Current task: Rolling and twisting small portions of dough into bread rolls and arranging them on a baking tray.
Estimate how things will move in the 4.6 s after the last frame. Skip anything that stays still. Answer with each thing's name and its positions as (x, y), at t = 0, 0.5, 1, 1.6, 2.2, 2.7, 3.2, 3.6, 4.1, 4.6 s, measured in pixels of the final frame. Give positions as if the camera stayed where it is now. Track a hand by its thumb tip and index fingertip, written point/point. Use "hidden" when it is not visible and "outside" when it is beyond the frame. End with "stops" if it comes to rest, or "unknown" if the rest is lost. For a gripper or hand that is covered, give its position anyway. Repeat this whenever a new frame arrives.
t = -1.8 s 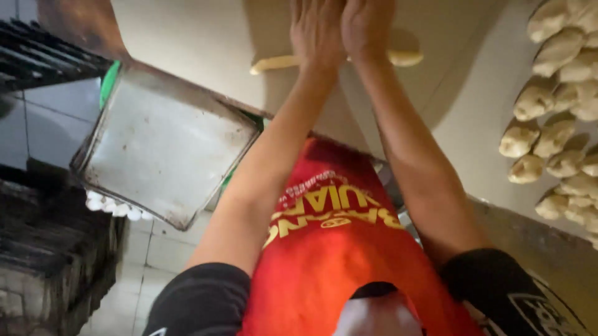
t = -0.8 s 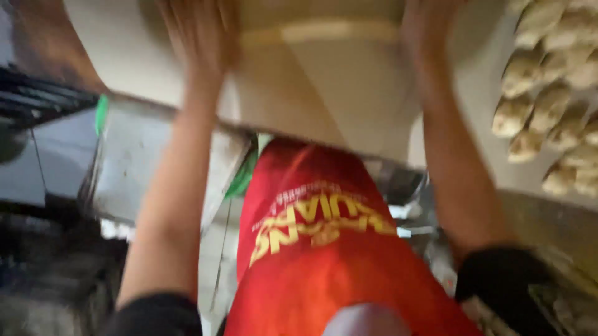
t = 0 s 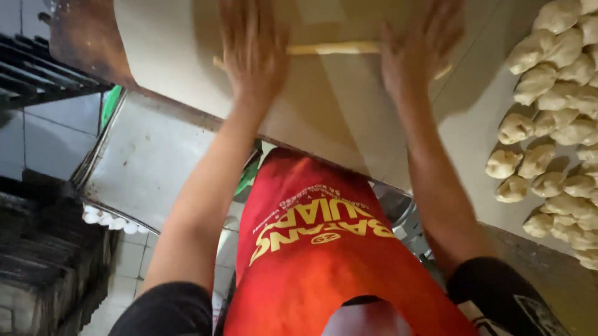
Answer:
dough portion shaped into a twist: (331, 48) (341, 39) (331, 95) (341, 71) (324, 82) (323, 17) (315, 55) (322, 85) (313, 101) (326, 97)
right hand: (379, 41)/(419, 10) (450, 25)/(476, 6) (320, 147)/(333, 105) (376, 92)/(419, 58) (365, 145)/(391, 109) (321, 49)/outside (364, 84)/(393, 40) (336, 38)/(340, 15) (360, 106)/(404, 76) (418, 104)/(446, 84)

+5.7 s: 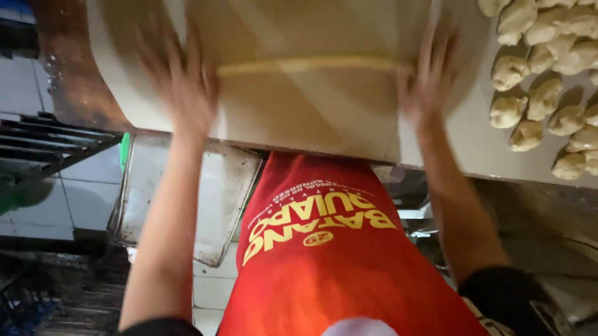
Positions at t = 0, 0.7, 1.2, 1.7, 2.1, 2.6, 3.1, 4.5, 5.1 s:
dough portion shaped into a twist: (306, 63) (307, 103) (310, 102) (312, 107) (316, 104) (321, 108) (424, 134) (295, 33) (304, 5)
left hand: (216, 54)/(195, 21) (277, 120)/(264, 84) (214, 71)/(192, 38) (301, 143)/(298, 143) (271, 101)/(260, 72) (283, 119)/(274, 84) (395, 177)/(394, 155) outside outside
right hand: (397, 63)/(430, 24) (326, 133)/(348, 89) (393, 89)/(430, 60) (339, 158)/(350, 124) (363, 115)/(368, 85) (427, 131)/(472, 109) (586, 119)/outside (324, 40)/(314, 6) (305, 18)/outside

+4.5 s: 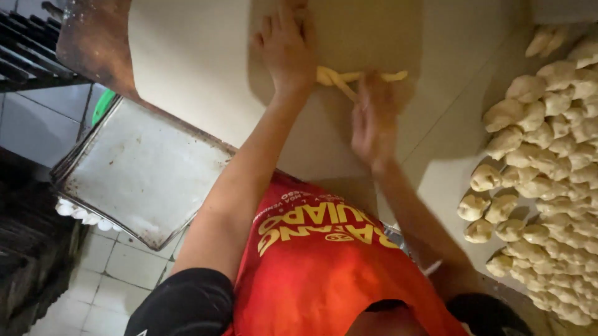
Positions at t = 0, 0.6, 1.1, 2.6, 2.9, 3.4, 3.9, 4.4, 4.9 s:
dough portion shaped into a twist: (336, 78) (353, 55) (337, 31) (370, 33) (351, 49) (49, 200) (83, 183) stops
dough portion shaped into a twist: (485, 177) (485, 177) (485, 177) (485, 177) (485, 177) (485, 177) (485, 177) (485, 177) (449, 168)
left hand: (307, 18)/(286, 1) outside (405, 46)/(406, 41) (326, 29)/(334, 12) (300, 52)/(302, 43) (44, 215)/(23, 216) (86, 193)/(48, 188) (181, 200)/(184, 186) (229, 194)/(231, 177)
right hand: (361, 100)/(366, 71) (350, 70)/(380, 30) (403, 79)/(419, 67) (409, 37)/(416, 29) (380, 48)/(392, 42) (67, 177)/(67, 174) (132, 167)/(133, 162) (346, 199)/(359, 197) (439, 179)/(456, 176)

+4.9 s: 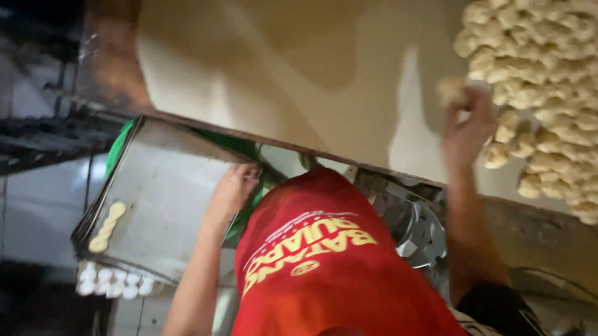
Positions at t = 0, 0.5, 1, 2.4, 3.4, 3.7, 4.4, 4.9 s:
dough portion shaped into a twist: (452, 91) (363, 22) (342, 82) (334, 71) (342, 109) (334, 93) (337, 103) (346, 86)
left hand: (257, 180)/(256, 165) (293, 167)/(287, 152) (355, 55)/(334, 30) (298, 44)/(296, 32) (296, 121)/(288, 100) (327, 116)/(317, 85) (328, 75)/(321, 46) (290, 64)/(282, 48)
right hand: (447, 101)/(462, 88) (302, 12)/outside (326, 84)/(328, 53) (373, 35)/(386, 15) (376, 138)/(387, 105) (336, 127)/(334, 85) (347, 63)/(353, 36) unknown

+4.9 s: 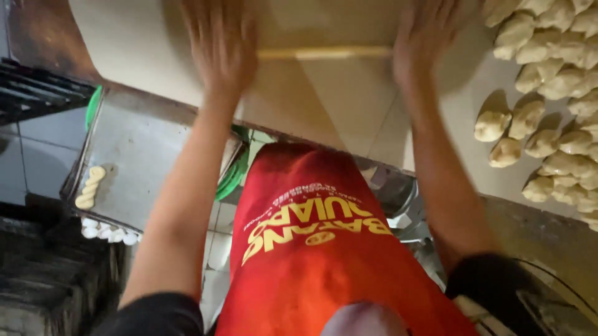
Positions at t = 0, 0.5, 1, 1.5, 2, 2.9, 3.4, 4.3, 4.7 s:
dough portion shaped into a twist: (325, 52) (335, 41) (319, 91) (315, 81) (318, 98) (324, 39) (314, 100) (304, 109) (304, 94)
left hand: (246, 21)/outside (248, 11)/outside (312, 114)/(312, 85) (275, 87)/(254, 47) (251, 108)/(245, 87) (241, 20)/outside (310, 131)/(314, 103) (263, 128)/(271, 109) (270, 101)/(259, 65)

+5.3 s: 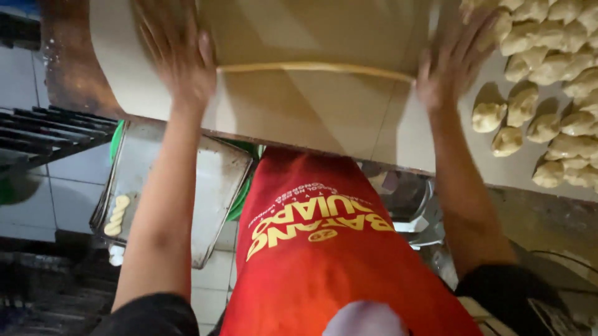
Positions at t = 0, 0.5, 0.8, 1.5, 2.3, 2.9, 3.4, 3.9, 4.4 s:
dough portion shaped into a twist: (316, 66) (306, 82) (303, 78) (358, 97) (284, 88) (275, 37) (276, 10) outside outside
left hand: (210, 42)/(193, 10) (295, 106)/(293, 73) (261, 86)/(250, 48) (339, 110)/(337, 92) (254, 94)/(241, 99) (227, 8)/(220, 10) outside unknown
right hand: (416, 62)/(450, 28) (306, 111)/(330, 67) (330, 78)/(354, 40) (470, 79)/(473, 79) (342, 48)/(347, 44) outside (288, 39)/outside outside outside

